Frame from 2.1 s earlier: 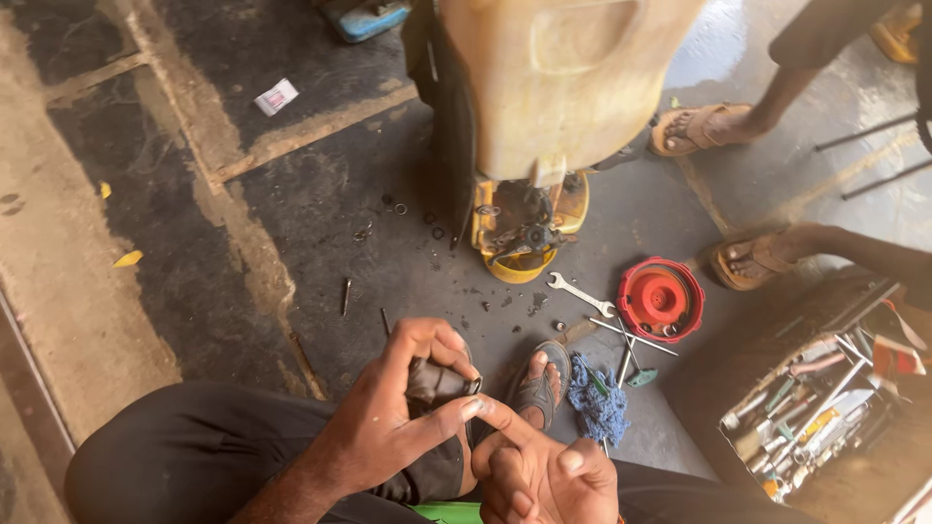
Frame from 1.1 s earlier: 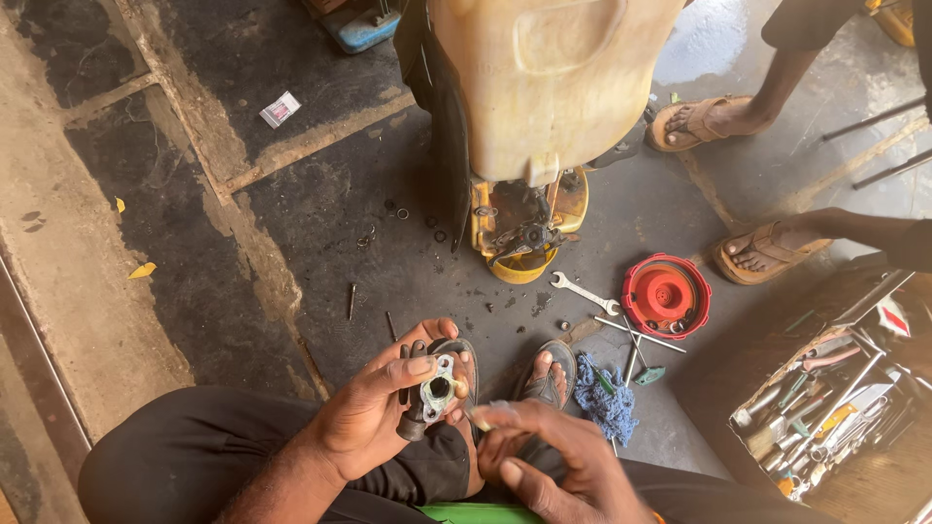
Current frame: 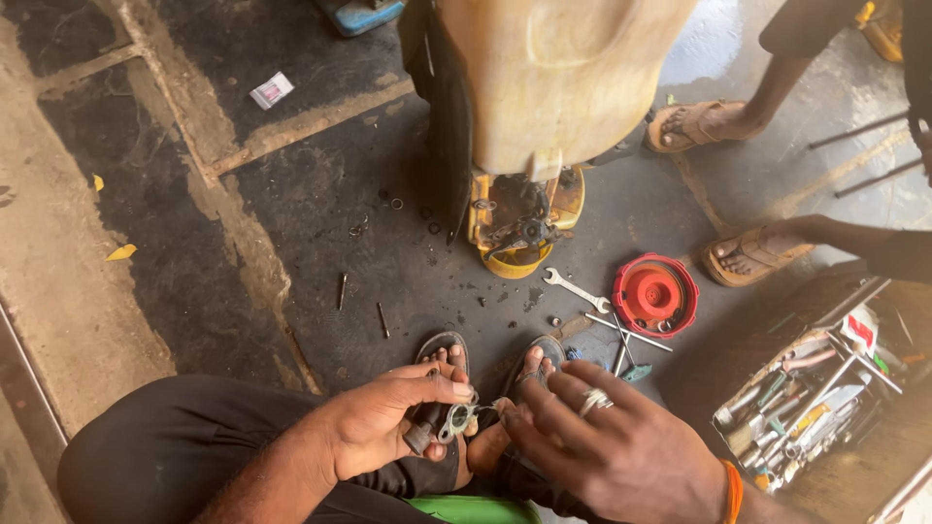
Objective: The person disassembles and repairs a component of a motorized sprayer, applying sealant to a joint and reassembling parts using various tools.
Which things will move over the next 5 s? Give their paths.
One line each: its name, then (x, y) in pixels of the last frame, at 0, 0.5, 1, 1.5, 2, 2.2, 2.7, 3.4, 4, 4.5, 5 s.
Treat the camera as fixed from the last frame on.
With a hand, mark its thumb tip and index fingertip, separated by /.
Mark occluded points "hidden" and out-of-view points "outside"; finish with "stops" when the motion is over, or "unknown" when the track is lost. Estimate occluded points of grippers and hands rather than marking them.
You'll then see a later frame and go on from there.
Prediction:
small metal pump valve housing: (444, 419) (434, 381) (445, 369) (428, 371) (440, 366) (436, 365) (438, 362) (423, 352) (433, 356) (425, 354) (425, 353)
blue rag: (574, 357) (574, 357) (574, 357) (574, 357) (574, 357) (574, 357) (574, 357) (574, 357) (574, 357) (574, 357) (588, 372)
left hand: (462, 388)/(463, 388) (452, 363)/(450, 352) (473, 376)/(454, 325) (445, 361)/(434, 327) (437, 333)/(442, 321) (438, 338)/(439, 318) (429, 331)/(429, 320) (422, 322)/(414, 312) (421, 323)/(424, 318) (417, 319)/(415, 318) (416, 324)/(416, 317)
right hand: (553, 465)/(511, 419) (502, 447)/(474, 389) (585, 419)/(485, 385) (487, 445)/(463, 388) (446, 472)/(486, 346) (421, 468)/(478, 339) (579, 399)/(482, 354) (414, 467)/(453, 337) (572, 352)/(448, 329) (546, 368)/(465, 339) (583, 390)/(614, 350)

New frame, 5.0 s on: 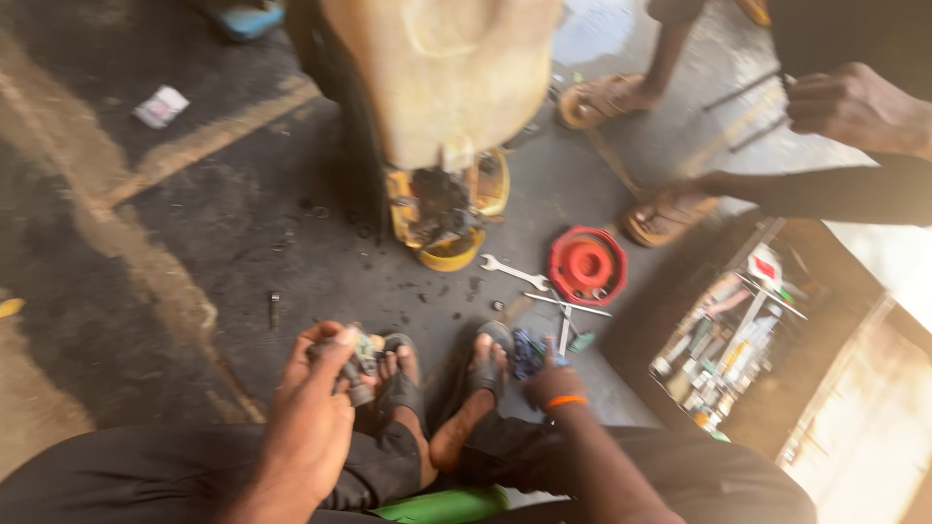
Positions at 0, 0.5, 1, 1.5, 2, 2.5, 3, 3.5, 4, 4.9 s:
small metal pump valve housing: (357, 367) (349, 366) (354, 358) (330, 362) (260, 334) (291, 337) (318, 358) (341, 364) (364, 375) (385, 372)
blue rag: (530, 357) (526, 366) (447, 349) (356, 395) (254, 395) (272, 399) (344, 397) (472, 354) (526, 384) (526, 384)
left hand: (343, 338)/(344, 331) (337, 336)/(337, 332) (339, 328)/(337, 318) (313, 319)/(310, 312) (228, 315)/(233, 297) (258, 302)/(275, 297) (307, 321)/(314, 311) (352, 341)/(341, 325) (374, 350)/(362, 338) (323, 350)/(376, 336)
right hand: (531, 374)/(555, 331) (545, 369)/(561, 362) (465, 386)/(487, 348) (350, 429)/(344, 364) (371, 419)/(380, 360) (345, 443)/(332, 379) (375, 424)/(395, 395) (486, 339)/(492, 336) (395, 414)/(407, 349) (371, 411)/(405, 343)

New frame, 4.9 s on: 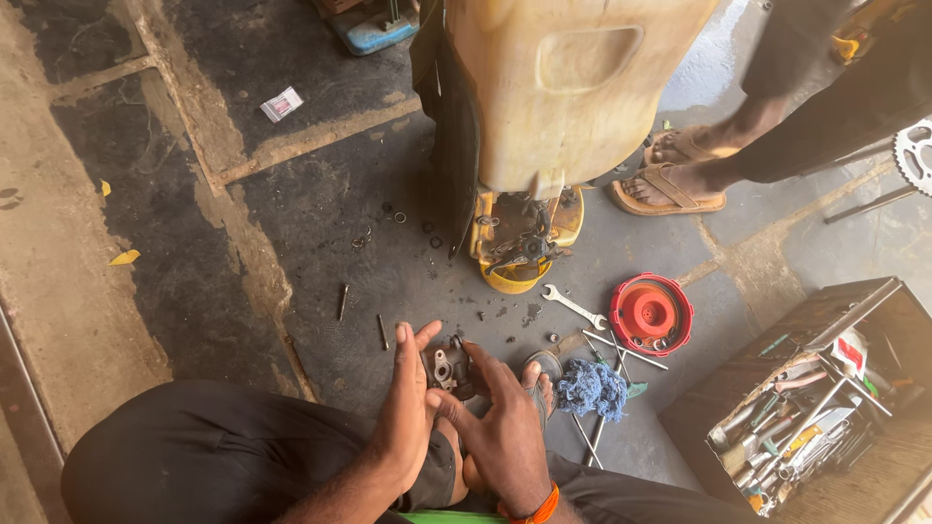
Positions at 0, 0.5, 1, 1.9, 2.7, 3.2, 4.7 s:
small metal pump valve housing: (449, 368) (477, 367) (453, 447) (456, 403) (469, 426) (465, 428) (426, 383)
blue rag: (591, 389) (591, 389) (591, 389) (591, 389) (500, 365) (483, 360) (539, 435)
left hand: (399, 336)/(441, 333) (424, 331)/(470, 346) (454, 370)/(497, 433) (460, 350)/(491, 373) (469, 372)/(490, 389) (472, 371)/(488, 384) (388, 326)/(446, 354)
right hand: (432, 401)/(471, 344) (453, 395)/(493, 333) (472, 472)/(443, 445) (547, 392)/(556, 346) (498, 395)/(496, 349) (497, 388)/(488, 352) (539, 326)/(542, 318)

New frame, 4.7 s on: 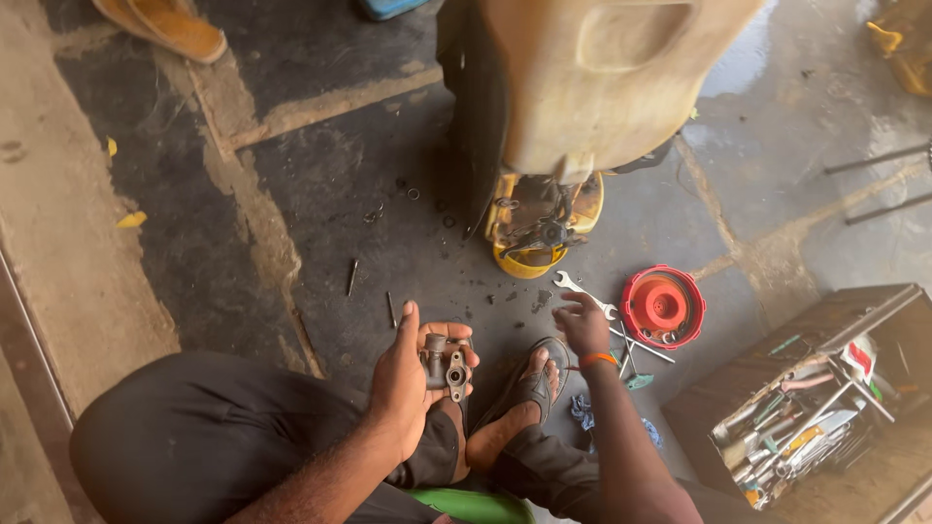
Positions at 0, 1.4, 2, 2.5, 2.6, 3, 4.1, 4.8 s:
small metal pump valve housing: (446, 367) (434, 360) (439, 370) (441, 370) (424, 367) (428, 366) (469, 408) (485, 275)
metal pump manifold with copper-colored pipe: (542, 236) (542, 236) (542, 236) (542, 236) (542, 236) (542, 236) (537, 286) (503, 267)
small cylindrical metal valve insert: hidden (434, 367) (447, 383) (453, 382) (437, 376) (437, 378) hidden hidden
left hand: (408, 307)/(466, 338) (404, 308)/(450, 329) (406, 308)/(452, 330) (402, 314)/(450, 335) (385, 309)/(435, 329) (392, 311)/(435, 337) (458, 356)/(479, 386) (462, 242)/(491, 254)
right hand: (557, 311)/(560, 303) (442, 390)/(446, 362) (464, 372)/(447, 338) (499, 373)/(493, 332) (530, 377)/(534, 328) (516, 317)/(508, 300) (588, 235)/(575, 253) (567, 254)/(550, 255)

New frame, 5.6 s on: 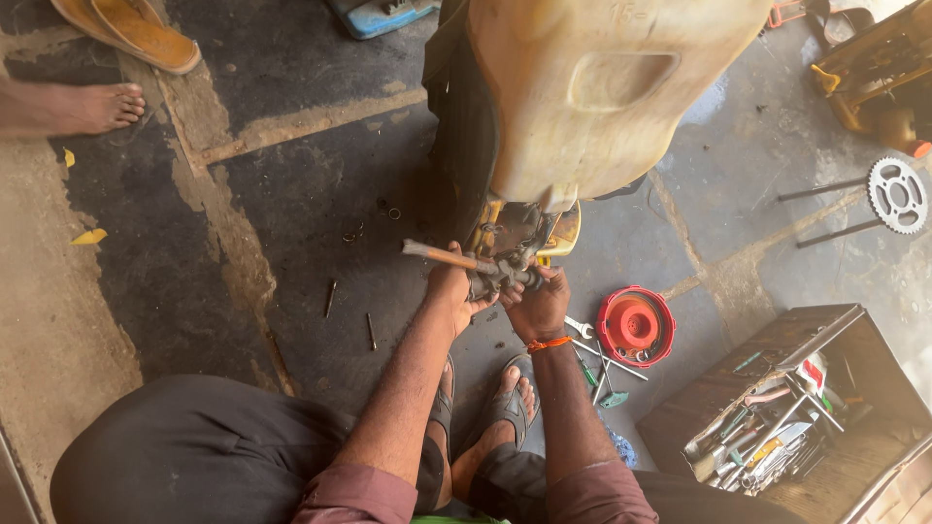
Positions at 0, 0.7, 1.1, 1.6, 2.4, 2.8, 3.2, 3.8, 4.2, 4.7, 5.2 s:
small metal pump valve housing: (481, 284) (476, 270) (478, 272) (481, 267) (483, 266) stops
right hand: (544, 268)/(531, 261) (513, 334)/(516, 321) (509, 333)/(509, 332) (519, 280)/(522, 268) (502, 286)/(499, 276) (504, 284)/(512, 280) (499, 283)/(510, 283) (499, 280)/(512, 286) (499, 282)/(505, 292) (502, 286)/(499, 301) (509, 283)/(502, 299)

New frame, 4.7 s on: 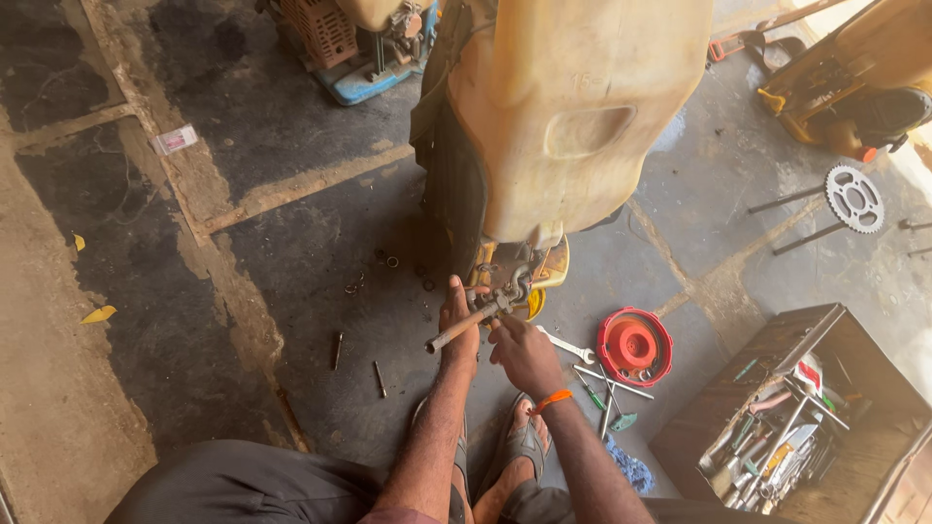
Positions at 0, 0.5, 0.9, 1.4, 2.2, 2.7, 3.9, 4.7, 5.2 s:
left hand: (453, 278)/(488, 296) (455, 279)/(487, 295) (454, 276)/(489, 293) (450, 287)/(484, 304) (458, 283)/(488, 300) (499, 302)/(477, 283) (495, 298)/(480, 283) (449, 274)/(483, 290) (451, 275)/(485, 293)
right hand: (497, 323)/(496, 337) (504, 319)/(499, 334) (502, 318)/(499, 340) (477, 366)/(485, 358) (525, 302)/(518, 294) (499, 292)/(498, 292) (498, 294)/(502, 293) (493, 290)/(495, 294) (494, 295)/(492, 297)

